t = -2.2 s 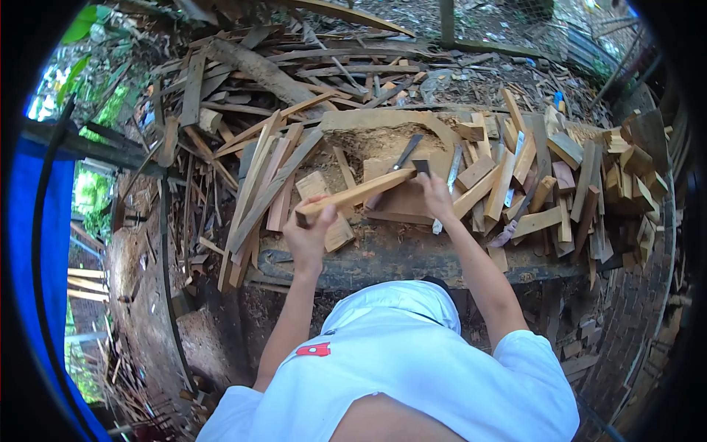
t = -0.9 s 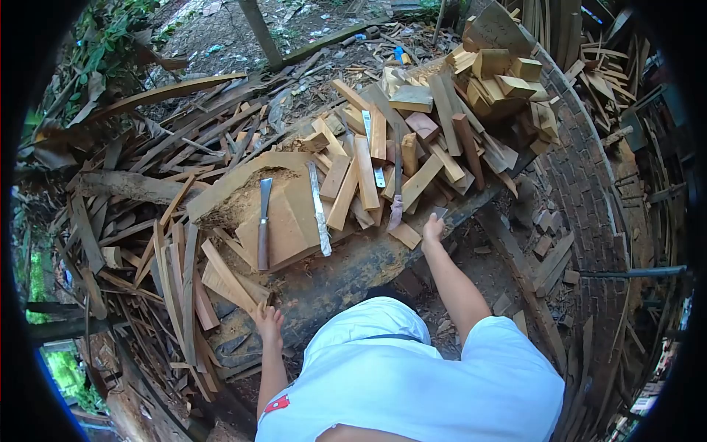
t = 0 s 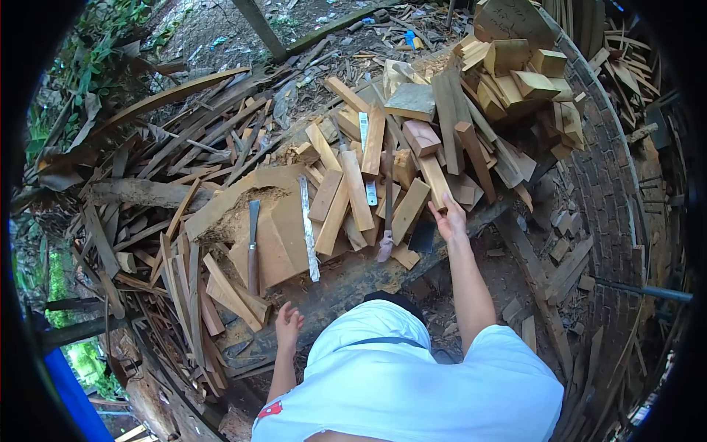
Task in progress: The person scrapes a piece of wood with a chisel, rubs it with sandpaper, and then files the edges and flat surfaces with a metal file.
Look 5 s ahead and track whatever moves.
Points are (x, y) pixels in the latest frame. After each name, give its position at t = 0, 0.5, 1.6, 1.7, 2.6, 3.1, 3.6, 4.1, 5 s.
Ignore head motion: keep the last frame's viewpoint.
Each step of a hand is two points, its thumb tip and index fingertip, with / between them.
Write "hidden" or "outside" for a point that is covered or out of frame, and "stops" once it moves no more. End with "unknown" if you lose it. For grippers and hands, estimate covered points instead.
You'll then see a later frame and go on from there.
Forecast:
long yellow wood plank: (434, 179) (446, 216) (226, 329) (227, 329) (225, 330) (218, 335) (249, 299) (249, 278) (241, 298)
chisel with wooden handle: (253, 246) (253, 246) (253, 246) (253, 246) (253, 246) (251, 244) (293, 266) (284, 298) (266, 240)
left hand: (296, 312)/(290, 302) (308, 312)/(307, 300) (247, 317)/(251, 294) (242, 320)/(250, 298) (264, 349)/(235, 329) (254, 353)/(228, 339) (261, 307)/(257, 299) (302, 300)/(301, 292) (274, 326)/(277, 324)
right hand: (447, 194)/(445, 191) (476, 251)/(469, 248) (309, 364)/(291, 343) (302, 368)/(292, 339) (281, 315)/(280, 308) (245, 267)/(253, 236) (292, 284)/(297, 262) (294, 309)/(286, 291) (321, 249)/(330, 242)

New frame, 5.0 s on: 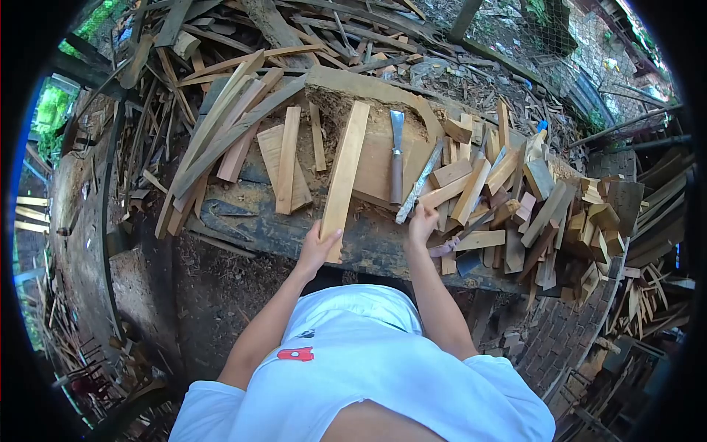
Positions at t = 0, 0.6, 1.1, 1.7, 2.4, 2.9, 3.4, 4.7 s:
long yellow wood plank: (345, 179) (349, 210) (319, 193) (310, 192) (308, 190) (309, 188) stops
metal file with white wrapped handle: (421, 181) (423, 183) (433, 192) (307, 183) (345, 150) (341, 160) (364, 158) (356, 156)
left hand: (339, 229)/(335, 228) (320, 263)/(315, 253) (266, 231)/(266, 213) (248, 214)/(242, 199) (240, 214)/(241, 205) (239, 214)/(240, 204) (235, 217)/(236, 208) (227, 210)/(231, 199)
right hand: (419, 204)/(426, 205) (405, 206)/(404, 206) (423, 208)/(417, 208) (340, 235)/(331, 201) (354, 190)/(351, 161) (355, 208)/(352, 180) (364, 179)/(365, 157) (362, 194)/(361, 167)

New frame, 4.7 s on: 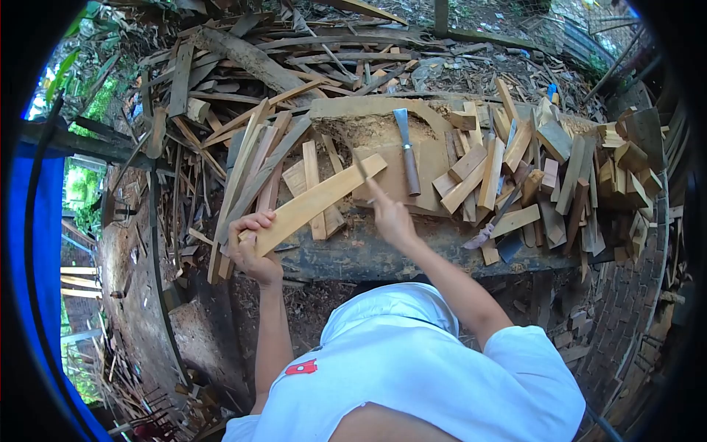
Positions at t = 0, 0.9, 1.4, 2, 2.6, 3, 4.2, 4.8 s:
long yellow wood plank: (315, 201) (316, 207) (316, 212) (315, 211) (317, 214) hidden (320, 213) (319, 217)
metal file with white wrapped handle: (361, 169) (343, 180) (369, 172) (365, 173) (309, 197) (320, 196) (349, 176) (382, 164)
left hand: (252, 236)/(255, 227) (259, 244)/(260, 235) (262, 249)/(264, 241) (263, 248)/(264, 240) (267, 254)/(269, 245) unknown
right hand: (379, 203)/(372, 179) (366, 217)/(357, 193) (379, 193)/(373, 172) (376, 197)/(371, 174) (353, 237)/(338, 208) (356, 231)/(342, 205) (371, 209)/(364, 186) (386, 184)/(382, 163)

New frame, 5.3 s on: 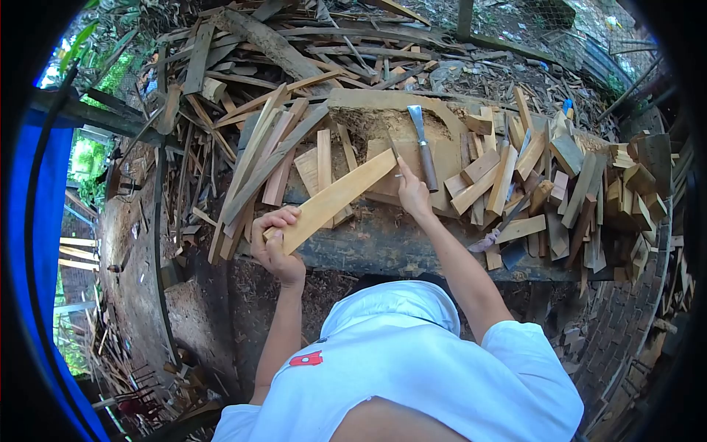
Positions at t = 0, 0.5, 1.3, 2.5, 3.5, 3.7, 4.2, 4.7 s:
long yellow wood plank: (331, 199) (331, 200) (333, 203) (329, 198) (349, 199) (350, 178) (312, 205) (301, 202)
metal file with white wrapped handle: (395, 155) (358, 175) (374, 158) (394, 159) (387, 158) (363, 134) (365, 161) (330, 178)
left hand: (279, 233)/(280, 222) (280, 236)/(282, 226) (280, 239)/(283, 230) (275, 233)/(278, 223) (306, 251)/(304, 236) (354, 252)/(333, 220) (272, 194)/(266, 181) (266, 202)/(252, 185)
right hand: (401, 180)/(398, 159) (378, 207)/(371, 182) (385, 188)/(379, 164) (399, 185)/(396, 163) (369, 192)/(369, 199) (350, 181)/(352, 180) (363, 180)/(359, 181) (363, 216)/(354, 192)

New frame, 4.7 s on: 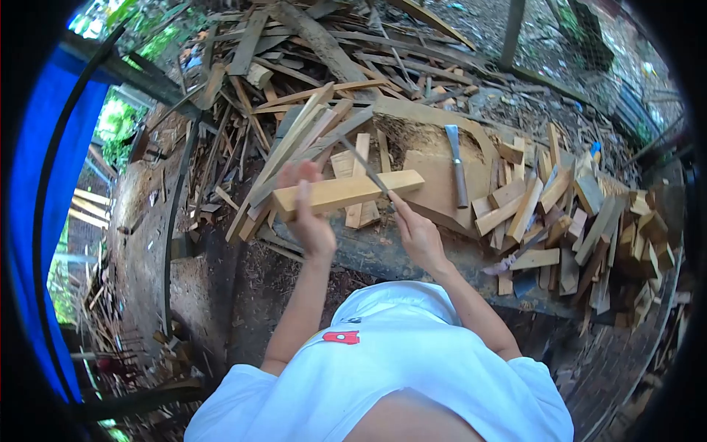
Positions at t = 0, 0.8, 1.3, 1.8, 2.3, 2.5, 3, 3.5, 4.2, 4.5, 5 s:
long yellow wood plank: (346, 191) (353, 181) (361, 185) (362, 186) (364, 186) (365, 187) (364, 188) (363, 187) (363, 188) (363, 188) (360, 192)
metal file with white wrapped handle: (372, 176) (382, 176) (382, 173) (397, 173) (403, 172) (372, 175) (399, 173) (405, 173) (417, 177) (401, 177) (421, 177)
left hand: (312, 184)/(301, 166) (309, 181)/(299, 172) (323, 185)/(312, 180) (321, 187)/(310, 183) (321, 190)/(309, 185) (323, 191)/(311, 186) (319, 194)/(307, 188) (317, 191)/(304, 185) (314, 190)/(304, 185) (315, 192)/(304, 186) (310, 204)/(301, 196)
right hand: (397, 217)/(392, 193) (396, 211)/(393, 185) (403, 220)/(398, 195) (408, 207)/(406, 184) (411, 204)/(409, 180) (400, 224)/(396, 194) (411, 208)/(407, 185) (415, 203)/(412, 182) (423, 205)/(421, 187) (419, 214)/(415, 197) (424, 200)/(423, 187)

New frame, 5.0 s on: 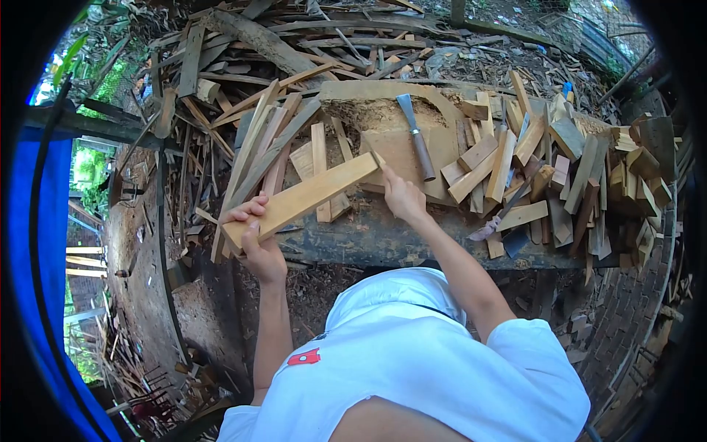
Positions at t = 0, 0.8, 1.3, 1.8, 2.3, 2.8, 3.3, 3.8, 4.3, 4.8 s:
long yellow wood plank: (302, 198) (300, 201) (300, 198) (301, 199) (300, 198) (300, 196) (299, 199) (303, 205) (312, 212) (312, 214)
metal file with white wrapped handle: (377, 158) (378, 157) (374, 163) (344, 165) (373, 159) (379, 155) (361, 161) (341, 172) (361, 171) (341, 181)
left hand: (255, 223)/(244, 218) (256, 230)/(245, 219) (255, 230)/(244, 219) (257, 231)/(246, 220) (256, 227)/(245, 217) (252, 221)/(243, 213) (254, 227)/(242, 217) (266, 232)/(254, 224) (286, 245)/(269, 236) (284, 250)/(267, 241)
right hand: (385, 182)/(382, 167) (387, 181)/(384, 164) (385, 186)/(380, 169) (373, 198)/(366, 179) (388, 188)/(384, 171) (391, 178)/(388, 162) (383, 190)/(378, 170) (369, 211)/(364, 189) (370, 202)/(367, 177) (359, 212)/(352, 186)

